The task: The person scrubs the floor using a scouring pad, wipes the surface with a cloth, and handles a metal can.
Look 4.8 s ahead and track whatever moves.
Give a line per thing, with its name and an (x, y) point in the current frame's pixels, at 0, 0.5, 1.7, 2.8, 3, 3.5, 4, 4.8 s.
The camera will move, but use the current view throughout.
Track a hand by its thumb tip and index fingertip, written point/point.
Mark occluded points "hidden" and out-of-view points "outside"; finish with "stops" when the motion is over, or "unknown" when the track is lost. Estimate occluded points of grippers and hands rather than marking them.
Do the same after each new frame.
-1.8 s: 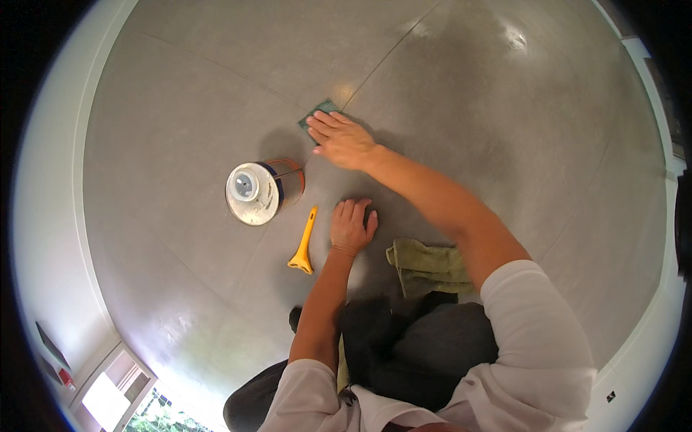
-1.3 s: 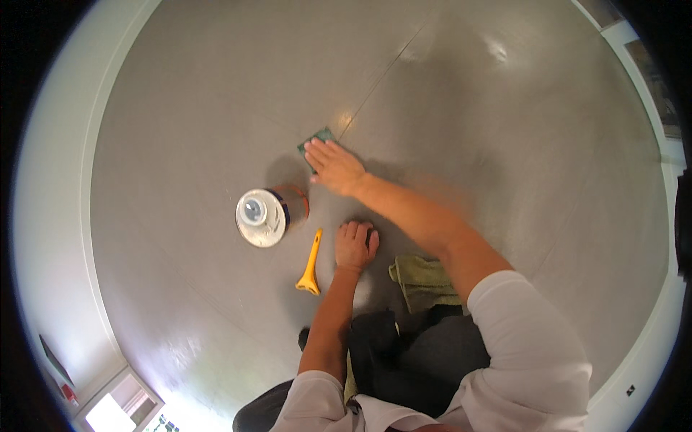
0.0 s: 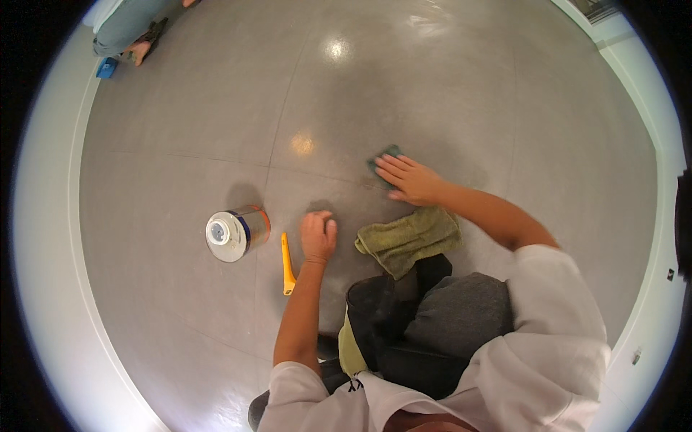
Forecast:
green scouring pad: (387, 166) (321, 173) (389, 154) (375, 115) (514, 104) (511, 98) (497, 96) (461, 96)
left hand: (337, 221)/(334, 214) (397, 260)/(402, 238) (206, 295)/(175, 270) (234, 281)/(216, 251) (212, 290)/(185, 265) (215, 280)/(185, 255) (222, 269)/(193, 242) (227, 268)/(201, 240)
right hand: (397, 192)/(386, 165) (331, 203)/(320, 179) (386, 173)/(393, 147) (375, 136)/(377, 111) (481, 97)/(496, 90) (478, 90)/(491, 85) (473, 99)/(476, 88) (465, 104)/(462, 91)

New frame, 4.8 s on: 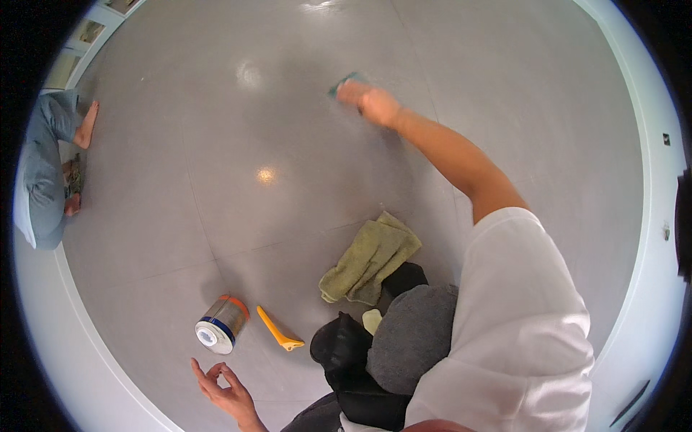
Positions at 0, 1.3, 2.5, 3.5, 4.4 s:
green scouring pad: (349, 89) (437, 147) (447, 155) (461, 212) (456, 214)
metal can with blue and orange bands: (222, 324) (222, 324) (222, 324) (242, 279) (366, 222)
left hand: (221, 369)/(191, 360) (315, 321)/(309, 293) (230, 330)/(196, 349) (262, 285)/(210, 274) (391, 213)/(365, 186)
right hand: (357, 94)/(347, 82) (425, 158)/(428, 142) (447, 174)/(451, 151) (452, 224)/(454, 214) (456, 223)/(457, 214)

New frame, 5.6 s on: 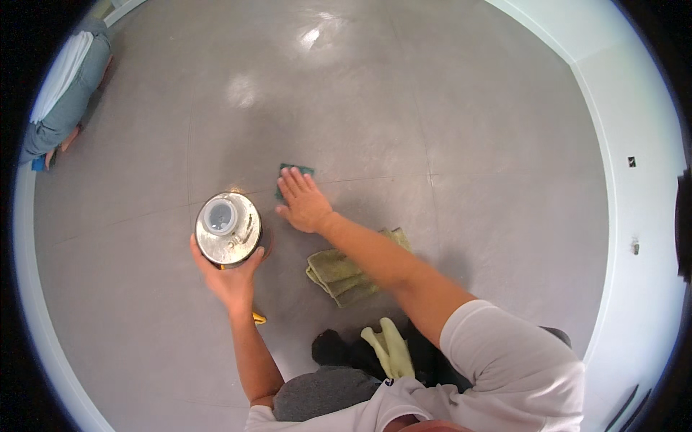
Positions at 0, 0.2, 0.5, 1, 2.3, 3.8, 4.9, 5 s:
green scouring pad: (294, 181) (368, 171) (395, 170) (414, 156) (448, 148) (433, 135) (419, 148) (436, 128)
left hand: (255, 252)/(194, 235) (255, 253)/(196, 235) (251, 260)/(194, 244) (248, 258)/(190, 251) (396, 266)/(403, 239) stops
right hand: (285, 207)/(288, 176) (351, 194)/(360, 168) (368, 181)/(385, 163) (390, 171)/(402, 152) (419, 152)/(433, 137) (412, 150)/(423, 131) (411, 164)/(413, 142) (418, 146)/(424, 128)

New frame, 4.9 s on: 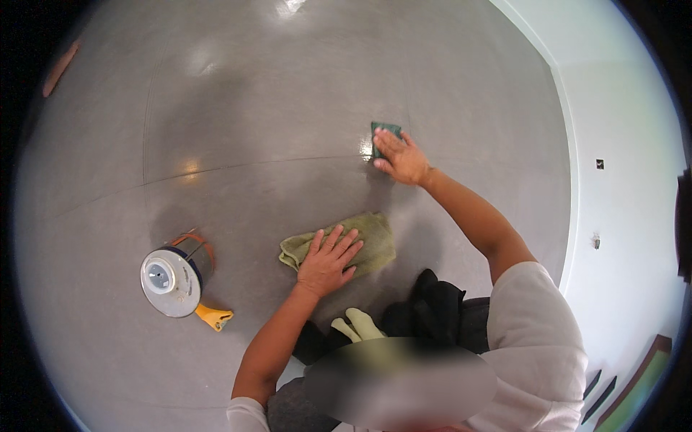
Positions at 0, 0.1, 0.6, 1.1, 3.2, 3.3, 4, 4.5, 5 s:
green scouring pad: (386, 139) (407, 117) (421, 115) (424, 113) (316, 75) (343, 69) (292, 122) (217, 168) (297, 154)
right hand: (377, 157)/(379, 132) (385, 137)/(393, 115) (404, 134)/(413, 113) (406, 135)/(413, 114) (272, 118)/(268, 98) (298, 103)/(298, 84) (281, 155)/(283, 123) (211, 204)/(208, 170) (287, 178)/(276, 160)

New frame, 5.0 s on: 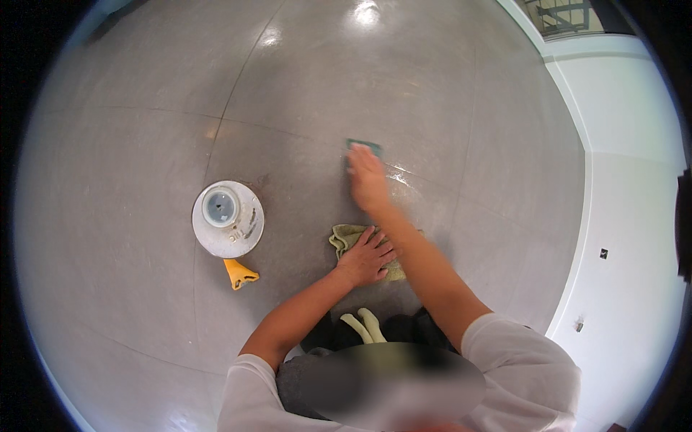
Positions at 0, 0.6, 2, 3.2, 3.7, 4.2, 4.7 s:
green scouring pad: (364, 154) (454, 187) (458, 126) (464, 153) (458, 119) (448, 138) (500, 210)
left hand: (384, 271)/(396, 248) (380, 271)/(395, 250) (353, 290)/(363, 255) (348, 287)/(357, 251) (346, 286)/(357, 249) (345, 281)/(352, 243) (341, 277)/(347, 242)
right hand: (347, 172)/(344, 153) (423, 187)/(441, 176) (437, 143)/(443, 122) (440, 163)/(448, 145) (432, 120)/(442, 107) (419, 150)/(430, 128) (477, 200)/(488, 197)

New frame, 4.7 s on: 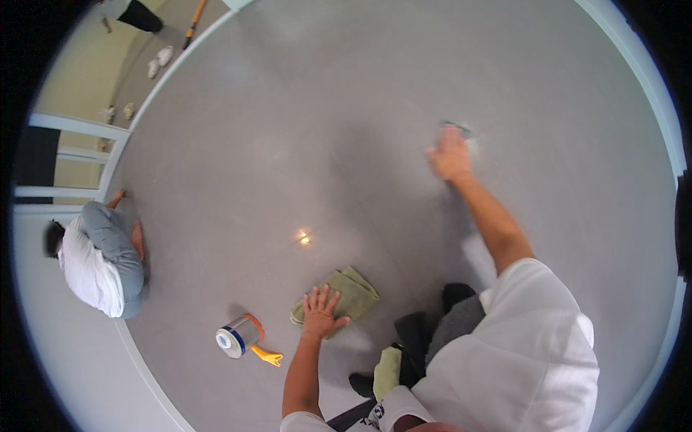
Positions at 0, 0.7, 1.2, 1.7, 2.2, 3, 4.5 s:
green scouring pad: (455, 136) (442, 149) (475, 138) (376, 197) (406, 210) (406, 208) (459, 142)
metal can with blue and orange bands: (239, 336) (239, 336) (239, 336) (236, 331) (248, 302) (353, 188) (254, 292)
left hand: (346, 324)/(334, 297) (346, 322)/(334, 296) (256, 325)/(223, 337) (234, 326)/(212, 348) (255, 306)/(213, 303) (368, 191)/(340, 139) (253, 295)/(219, 303)
right hand: (420, 156)/(435, 135) (416, 170)/(430, 144) (462, 134)/(475, 121) (375, 221)/(370, 195) (357, 247)/(347, 217) (401, 231)/(398, 203) (432, 158)/(446, 136)

